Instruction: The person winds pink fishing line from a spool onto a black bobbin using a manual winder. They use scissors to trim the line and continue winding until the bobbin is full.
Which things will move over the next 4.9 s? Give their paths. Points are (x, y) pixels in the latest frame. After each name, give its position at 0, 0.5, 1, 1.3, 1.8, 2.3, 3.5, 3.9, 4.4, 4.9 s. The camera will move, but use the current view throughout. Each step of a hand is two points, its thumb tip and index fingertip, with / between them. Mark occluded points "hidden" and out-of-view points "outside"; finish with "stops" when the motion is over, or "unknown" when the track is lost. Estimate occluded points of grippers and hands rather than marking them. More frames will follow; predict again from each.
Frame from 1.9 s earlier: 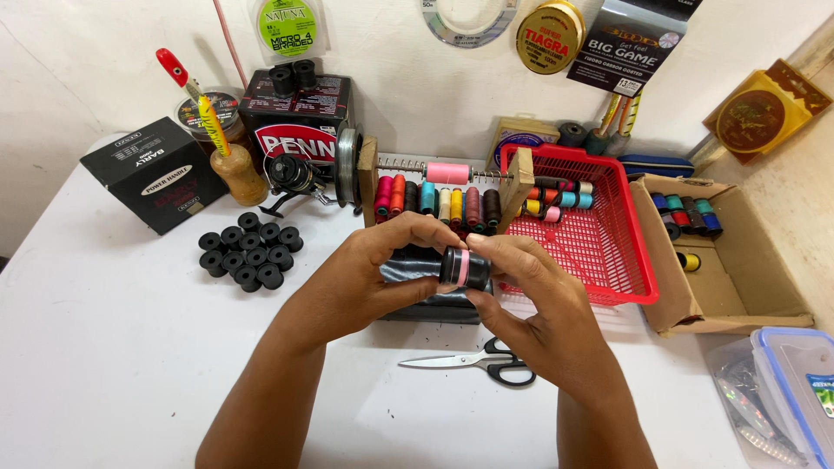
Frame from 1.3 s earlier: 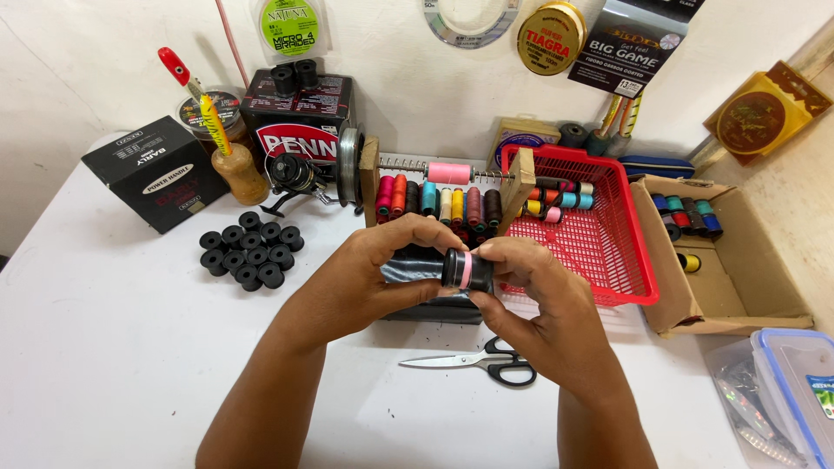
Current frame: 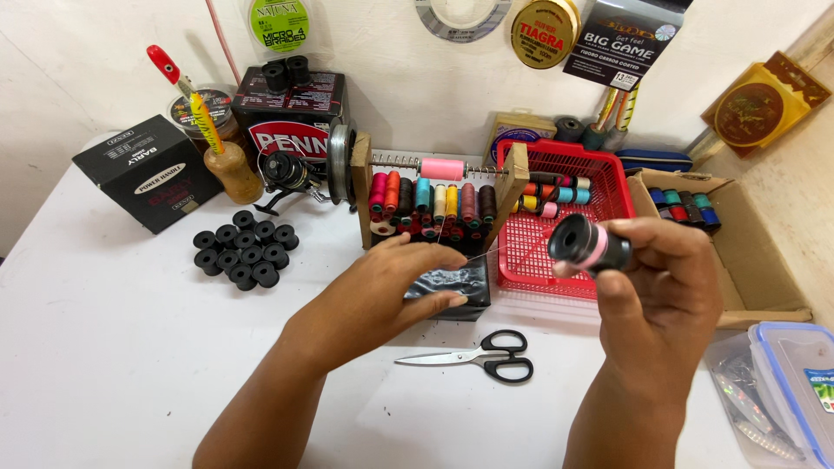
black bobbin with pink line: (589, 246) (548, 210) (462, 266) (450, 294) (455, 303) (505, 327) (524, 213) (467, 253) (450, 293) (455, 299)
left hand: (461, 300)/(466, 267) (449, 341)/(451, 323) (413, 272)/(403, 274) (406, 239)/(406, 238) (413, 224)/(410, 226) (433, 235)/(440, 236) (443, 322)/(440, 316) (407, 259)/(404, 265) (408, 234)/(405, 234) (415, 229)/(410, 231)
right hand: (609, 276)/(625, 233) (561, 223)/(572, 201) (472, 288)/(474, 255) (461, 318)/(460, 284) (466, 328)/(465, 292) (512, 354)/(527, 306) (537, 221)/(543, 203) (476, 268)/(478, 243) (461, 314)/(458, 281) (465, 324)/(462, 287)

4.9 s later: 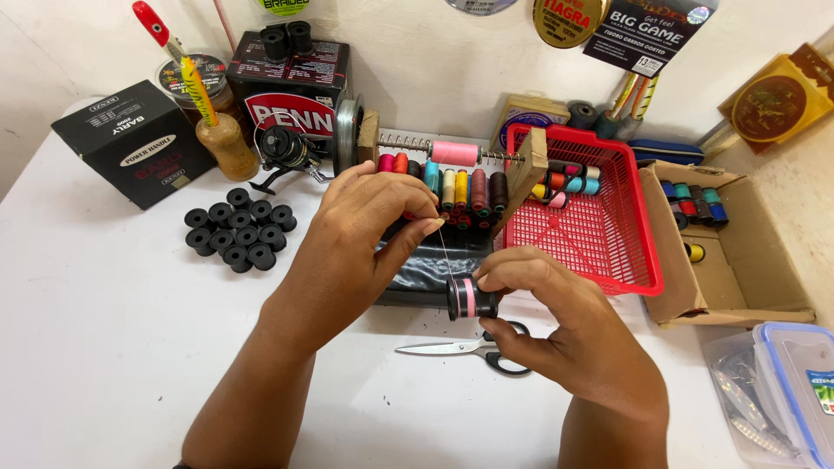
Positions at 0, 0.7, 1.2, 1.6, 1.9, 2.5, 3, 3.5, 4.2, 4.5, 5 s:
black bobbin with pink line: (472, 298) (593, 272) (595, 212) (568, 205) (478, 250) (463, 278) (471, 265) (474, 276) (624, 262) (597, 228) (546, 219)
left hand: (432, 222)/(427, 223) (476, 260)/(472, 264) (477, 327)/(476, 286) (468, 333)/(462, 318) (422, 263)/(418, 262) (427, 225)/(416, 224) (435, 223)/(426, 225) (440, 225)/(431, 226) (510, 339)/(514, 278) (500, 368)/(510, 293) (489, 365)/(488, 302)
right hand: (480, 324)/(480, 286) (604, 314)/(642, 264) (615, 235)/(630, 207) (584, 222)/(595, 200) (488, 271)/(490, 234) (476, 302)/(472, 267) (480, 292)/(483, 268) (486, 298)/(485, 274) (645, 290)/(674, 256) (620, 246)/(639, 222) (565, 236)/(574, 213)

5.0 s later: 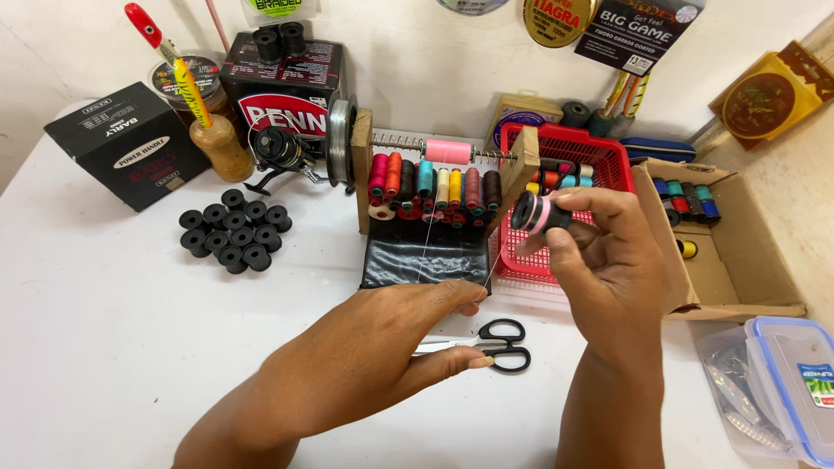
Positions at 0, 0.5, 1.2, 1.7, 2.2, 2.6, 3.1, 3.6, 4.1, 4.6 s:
black bobbin with pink line: (540, 215) (486, 233) (460, 280) (493, 326) (650, 331) (688, 261) (625, 208) (558, 201) (479, 251) (458, 297)
left hand: (483, 360)/(483, 298) (444, 295)/(438, 289) (422, 214)/(416, 214) (438, 217)/(430, 223) (496, 300)/(494, 280) (485, 359)/(499, 269) (473, 388)/(481, 325) (456, 357)/(460, 329) (406, 249)/(400, 254) (408, 217)/(402, 215)
right hand: (558, 232)/(567, 208) (496, 254)/(501, 225) (467, 302)/(470, 277) (505, 351)/(510, 316) (678, 371)/(711, 315) (722, 297)/(738, 251) (653, 225)/(659, 200) (577, 209)/(584, 191) (490, 268)/(489, 239) (472, 322)/(463, 291)

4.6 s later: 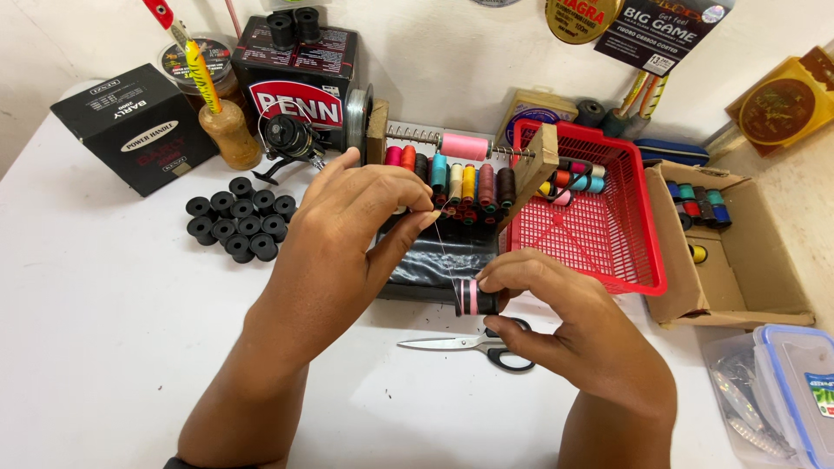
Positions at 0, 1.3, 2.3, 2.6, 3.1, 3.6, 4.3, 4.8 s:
black bobbin with pink line: (476, 297) (590, 224) (504, 228) (494, 240) (471, 282) (535, 312) (590, 206) (496, 225)
left hand: (431, 214)/(424, 211) (474, 300)/(472, 283) (446, 266)/(443, 263) (437, 235)/(438, 238) (447, 221)/(444, 223) (479, 266)/(475, 264) (463, 342)/(462, 295) (433, 305)/(426, 298)
right hand: (489, 322)/(481, 292) (598, 258)/(631, 224) (516, 245)/(520, 220) (508, 251)/(505, 230) (484, 301)/(477, 273) (561, 342)/(554, 296) (614, 225)/(612, 196) (508, 236)/(507, 215)

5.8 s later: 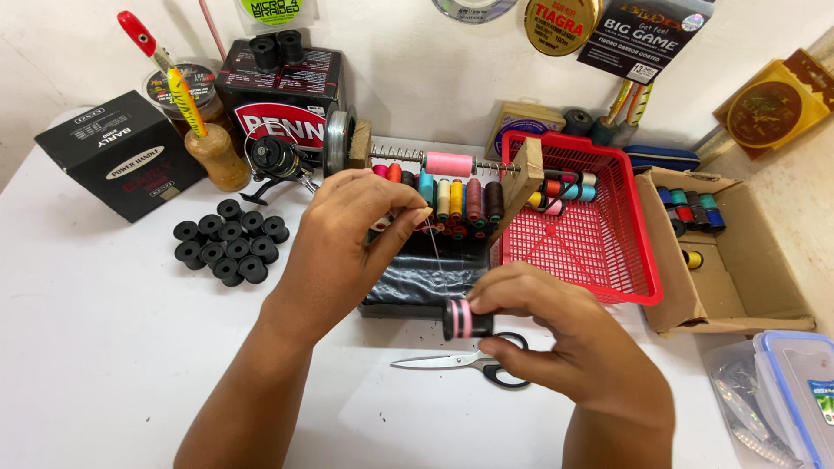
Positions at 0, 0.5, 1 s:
black bobbin with pink line: (468, 319) (594, 280) (541, 222)
left hand: (423, 210)/(416, 216) (461, 264)/(451, 265) (450, 333)/(446, 326)
right hand: (484, 345)/(471, 313) (622, 313)/(628, 269) (556, 232)/(558, 213)

